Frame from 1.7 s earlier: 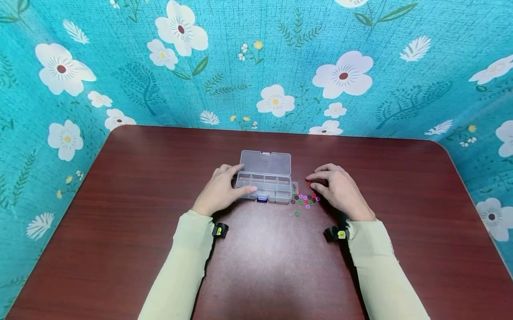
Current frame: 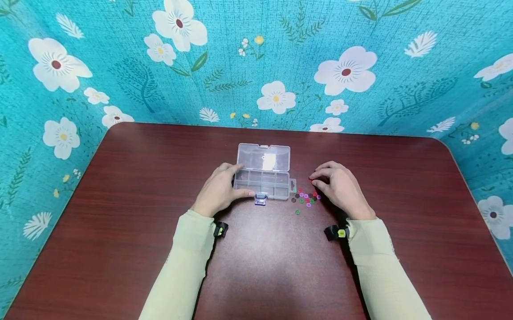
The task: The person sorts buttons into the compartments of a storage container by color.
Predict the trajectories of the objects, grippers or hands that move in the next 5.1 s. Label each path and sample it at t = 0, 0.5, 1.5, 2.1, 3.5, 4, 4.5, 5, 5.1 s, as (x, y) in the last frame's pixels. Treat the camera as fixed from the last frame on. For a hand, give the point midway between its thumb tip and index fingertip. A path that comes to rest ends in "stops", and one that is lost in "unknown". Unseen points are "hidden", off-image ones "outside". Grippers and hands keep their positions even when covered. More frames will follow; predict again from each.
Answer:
red button: (312, 181) (312, 180) (312, 182) (313, 184) (299, 175) (293, 173) (285, 174) (283, 174) (281, 174)
right hand: (318, 180) (319, 182) (318, 183) (319, 184) (305, 176) (299, 174) (290, 175) (287, 175) (286, 176)

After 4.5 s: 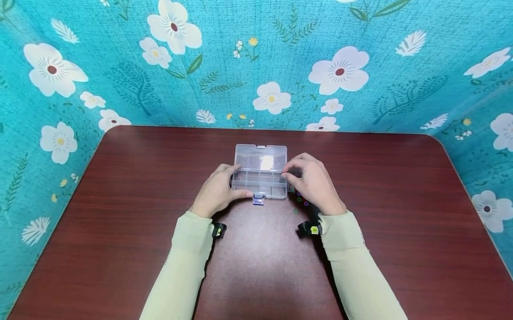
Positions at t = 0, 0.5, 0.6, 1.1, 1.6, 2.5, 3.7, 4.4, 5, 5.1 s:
right hand: (287, 174) (284, 174) (283, 175) (283, 176) (282, 177) (289, 170) (310, 175) (316, 190) stops

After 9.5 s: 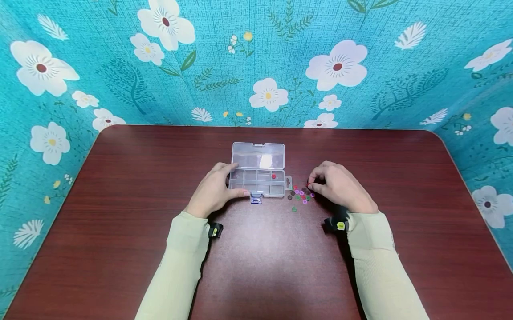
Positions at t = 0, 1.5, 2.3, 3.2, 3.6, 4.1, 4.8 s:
red button: (309, 184) (292, 172) (282, 175) (278, 179) stops
right hand: (316, 186) (298, 175) (287, 175) (286, 176) (289, 174) (297, 175) (302, 181)

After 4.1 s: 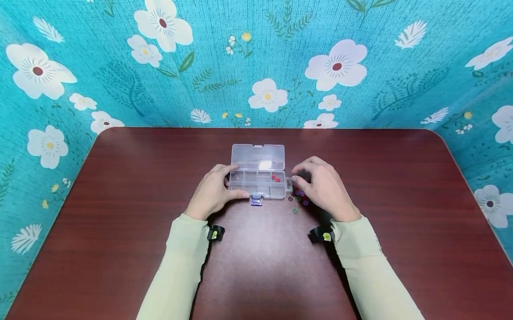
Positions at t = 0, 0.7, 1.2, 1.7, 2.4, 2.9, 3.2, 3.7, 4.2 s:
right hand: (297, 176) (302, 182) (301, 185) stops

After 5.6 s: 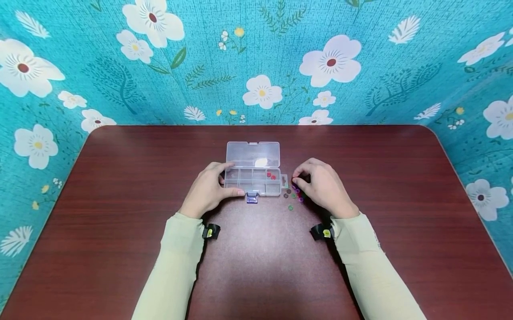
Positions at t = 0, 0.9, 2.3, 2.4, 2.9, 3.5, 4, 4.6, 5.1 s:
red button: (293, 179) (285, 174) (270, 174) (270, 174) (270, 174) (272, 176) stops
right hand: (300, 179) (290, 174) (277, 175) (276, 176) (276, 176) (279, 174) (288, 172) (297, 179) (302, 184)

